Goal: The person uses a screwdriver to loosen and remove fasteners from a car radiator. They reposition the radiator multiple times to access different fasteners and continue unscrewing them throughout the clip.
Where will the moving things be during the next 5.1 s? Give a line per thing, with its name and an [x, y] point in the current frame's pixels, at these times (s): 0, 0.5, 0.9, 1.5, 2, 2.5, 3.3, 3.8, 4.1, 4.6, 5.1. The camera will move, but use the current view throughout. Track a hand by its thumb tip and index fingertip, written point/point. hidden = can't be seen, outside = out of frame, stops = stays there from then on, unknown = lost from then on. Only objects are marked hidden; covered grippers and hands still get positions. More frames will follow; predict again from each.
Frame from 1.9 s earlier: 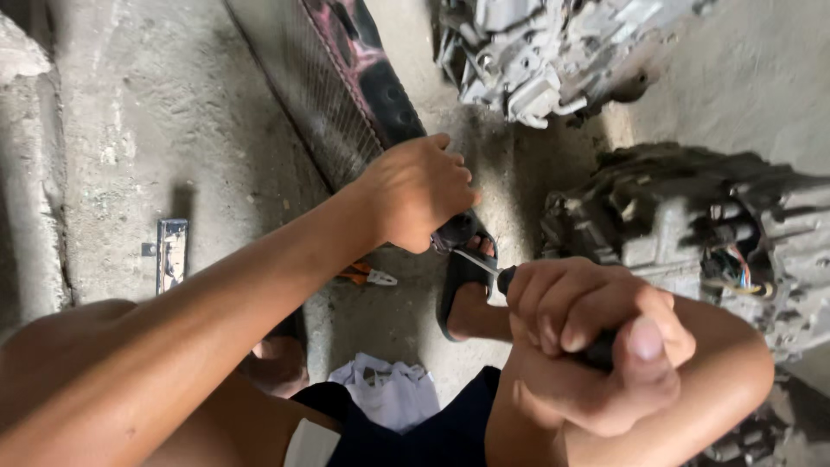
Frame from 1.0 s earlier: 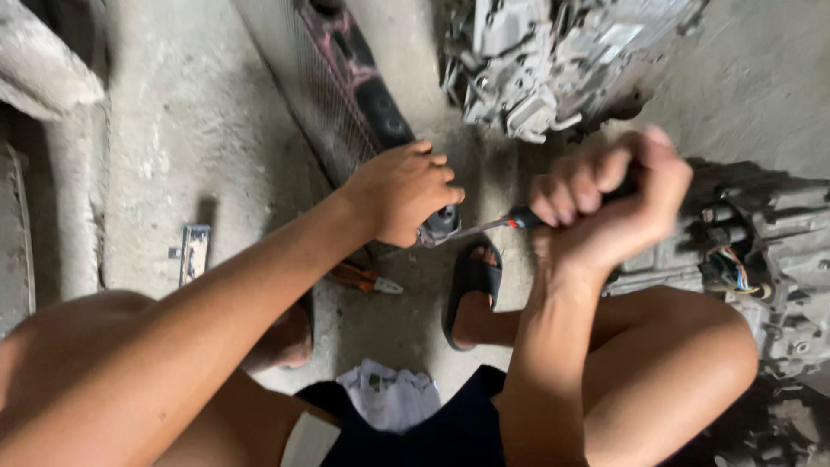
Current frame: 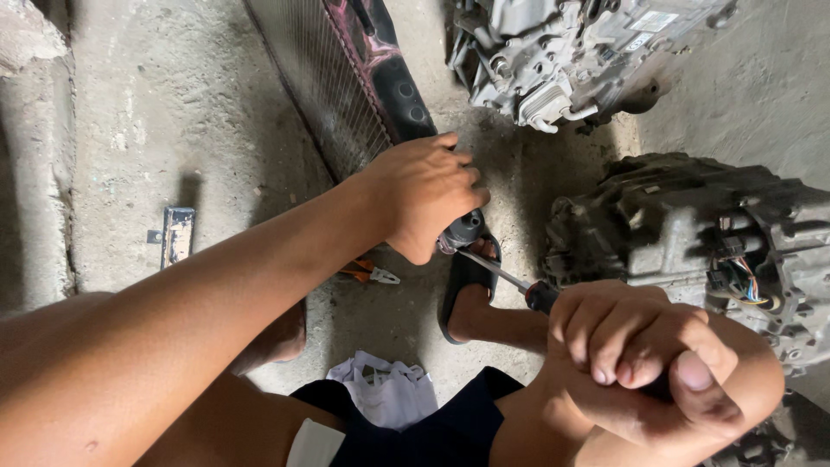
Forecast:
car radiator with black plastic tank: [363, 84] [361, 73] outside outside outside outside outside outside outside outside outside
screwdriver with black and red handle: [551, 304] [518, 309] [445, 307] [537, 209] [587, 187] [555, 158] [521, 143] [505, 126] [502, 126] [470, 135] [517, 148]
left hand: [421, 243]/[470, 200] [439, 266]/[453, 200] [421, 270]/[414, 195] [466, 219]/[463, 166] [445, 195]/[474, 169] [450, 186]/[473, 174] [418, 174]/[469, 133] outside outside outside outside
right hand: [697, 363]/[638, 377] [611, 407]/[574, 404] [392, 279]/[411, 293] [531, 249]/[536, 282] [627, 173]/[563, 229] [590, 69]/[553, 155] [483, 157]/[498, 168] [479, 148]/[492, 163] [477, 147]/[496, 161] [444, 158]/[454, 166] [487, 185]/[482, 189]

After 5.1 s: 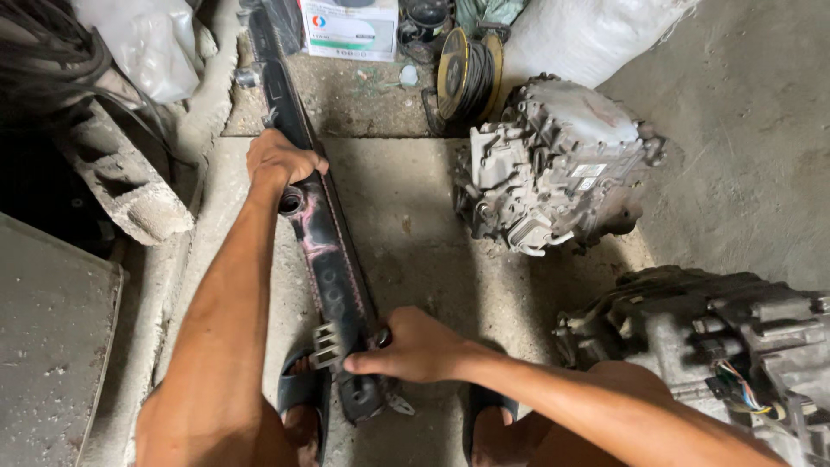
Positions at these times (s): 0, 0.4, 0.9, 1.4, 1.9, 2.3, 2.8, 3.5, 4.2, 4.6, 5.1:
car radiator with black plastic tank: [311, 208] [323, 210] [273, 215] [281, 240] [308, 280] [317, 278] [323, 285] [303, 313] [353, 286] [347, 268] [352, 271]
screwdriver with black and red handle: [381, 337] [433, 319] [549, 247] [558, 237] [597, 257] [601, 273] [610, 262] [685, 375] [638, 320] [637, 292] [627, 283]
left hand: [341, 163]/[300, 158] [347, 155]/[296, 140] [316, 164]/[279, 134] [273, 216]/[261, 165] [281, 280]/[326, 204] [300, 294]/[351, 227] [281, 297]/[329, 244] [268, 318]/[322, 261] [358, 300]/[384, 213] [536, 288]/[513, 238] [540, 290]/[515, 249]
right hand: [347, 368]/[362, 367] [368, 330]/[392, 334] [472, 229]/[484, 233] [491, 215]/[500, 223] [536, 227]/[545, 237] [557, 242]/[560, 244] [580, 235]/[585, 249] [759, 337]/[699, 370] [667, 296]/[636, 326] [665, 267]/[633, 294] [651, 258]/[614, 291]

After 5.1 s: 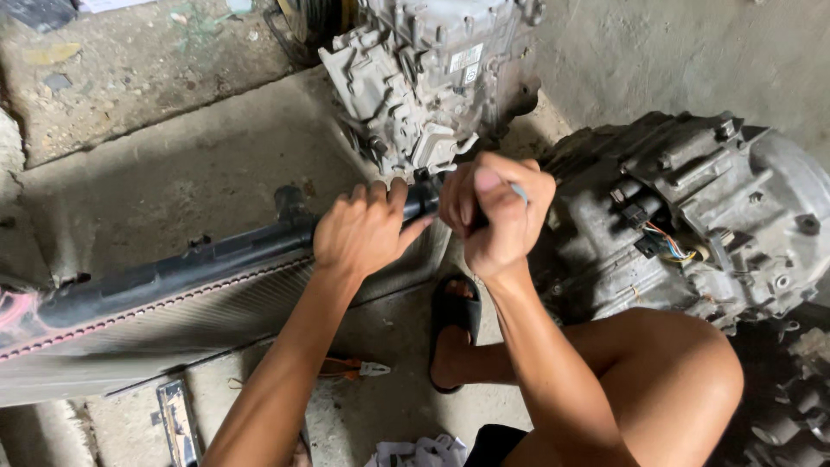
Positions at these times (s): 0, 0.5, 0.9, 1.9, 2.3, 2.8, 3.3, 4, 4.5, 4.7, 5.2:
car radiator with black plastic tank: [207, 296] [200, 309] [205, 312] [209, 319] [210, 325] [212, 332] [206, 329] [211, 326] [209, 329] [210, 323] [213, 321]
screwdriver with black and red handle: [480, 208] [435, 163] [429, 162] [480, 205] [438, 185] [429, 174] [486, 224] [436, 179] [467, 200] [469, 199] [445, 172]
left hand: [429, 221]/[391, 186] [429, 232]/[392, 195] [423, 233]/[392, 194] [438, 241]/[395, 206] [436, 246]/[394, 220] [438, 243]/[397, 208] [435, 243]/[393, 210] [435, 250]/[393, 220] stops
right hand: [490, 172]/[475, 216] [440, 70]/[435, 132] [426, 43]/[415, 110] [494, 145]/[483, 198] [441, 46]/[440, 125] outside/[395, 84] [499, 160]/[491, 212] [433, 55]/[432, 125] [486, 114]/[479, 174] [489, 112]/[481, 167] [452, 50]/[446, 111]

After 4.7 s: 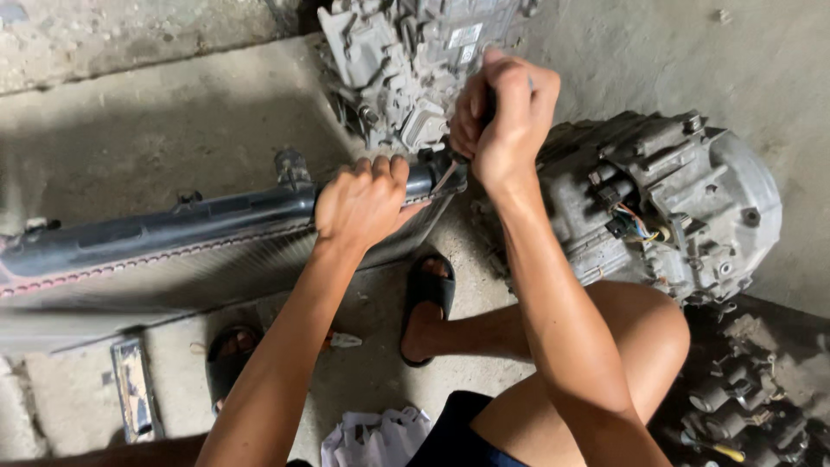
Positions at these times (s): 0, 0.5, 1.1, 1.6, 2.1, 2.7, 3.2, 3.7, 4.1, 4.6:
car radiator with black plastic tank: [201, 257] [203, 255] [204, 255] [198, 256] [165, 260] [148, 264] [168, 244] [177, 183] [158, 182] [154, 179]
screwdriver with black and red handle: [475, 136] [448, 120] [458, 127] [443, 116] [517, 79] [456, 170] [514, 168] [482, 212] [396, 245] [391, 247]
left hand: [424, 204]/[385, 172] [427, 208]/[386, 176] [428, 206]/[387, 174] [428, 207]/[388, 175] [414, 207]/[392, 172] [155, 286]/[129, 206] [177, 241]/[196, 179] [108, 150]/[126, 86] [78, 131]/[102, 89] [81, 163]/[108, 106]
right hand: [503, 51]/[488, 108] outside/[455, 60] [500, 13]/[482, 78] outside/[454, 44] [486, 4]/[491, 31] [430, 210]/[419, 155] [494, 209]/[491, 158] [440, 249]/[436, 180] [361, 266]/[363, 209] [359, 268]/[362, 208]

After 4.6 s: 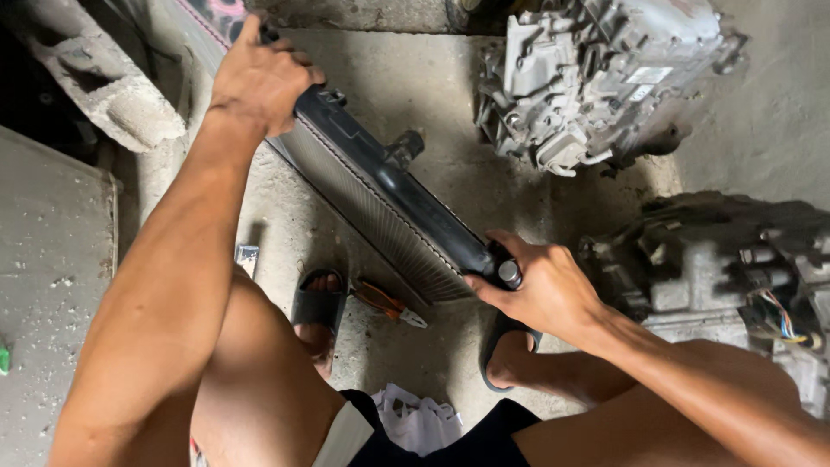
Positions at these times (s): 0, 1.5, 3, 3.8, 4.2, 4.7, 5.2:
screwdriver with black and red handle: [511, 274] [627, 309] [595, 259] [621, 326] [605, 265] [621, 332] [559, 404]
left hand: [284, 118]/[318, 79] [453, 289]/[469, 239] [439, 317]/[452, 261] [444, 314]/[454, 253] [440, 318]/[446, 258] [437, 315]/[440, 258] [440, 317]/[449, 257]
right hand: [476, 282]/[495, 229] [766, 318]/[693, 341] [712, 203]/[647, 245] [766, 343]/[676, 347] [729, 218]/[638, 260] [762, 337]/[678, 323] [583, 436]/[559, 397]

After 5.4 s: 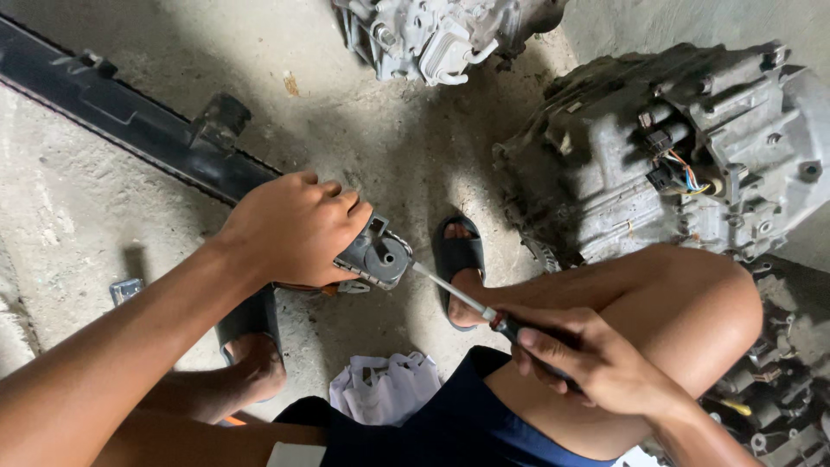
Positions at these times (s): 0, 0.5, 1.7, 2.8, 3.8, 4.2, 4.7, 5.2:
car radiator with black plastic tank: [143, 127] [153, 136] [179, 142] [159, 144] [171, 157] [181, 161] [174, 157] [172, 163]
screwdriver with black and red handle: [503, 323] [501, 326] [453, 365] [478, 357] [471, 365] [454, 384] [454, 379] [482, 362]
left hand: [355, 281]/[349, 211] [355, 283]/[347, 214] [359, 280]/[359, 214] [350, 283]/[351, 216] [338, 256]/[340, 235] [341, 257]/[334, 241] [336, 249]/[330, 241] [338, 290]/[346, 235]
right hand: [524, 344]/[496, 311] [515, 352]/[489, 324] [450, 380]/[450, 336] [498, 374]/[470, 346] [472, 361]/[470, 410] [449, 388]/[452, 426] [463, 373]/[446, 386] [494, 397]/[477, 350]

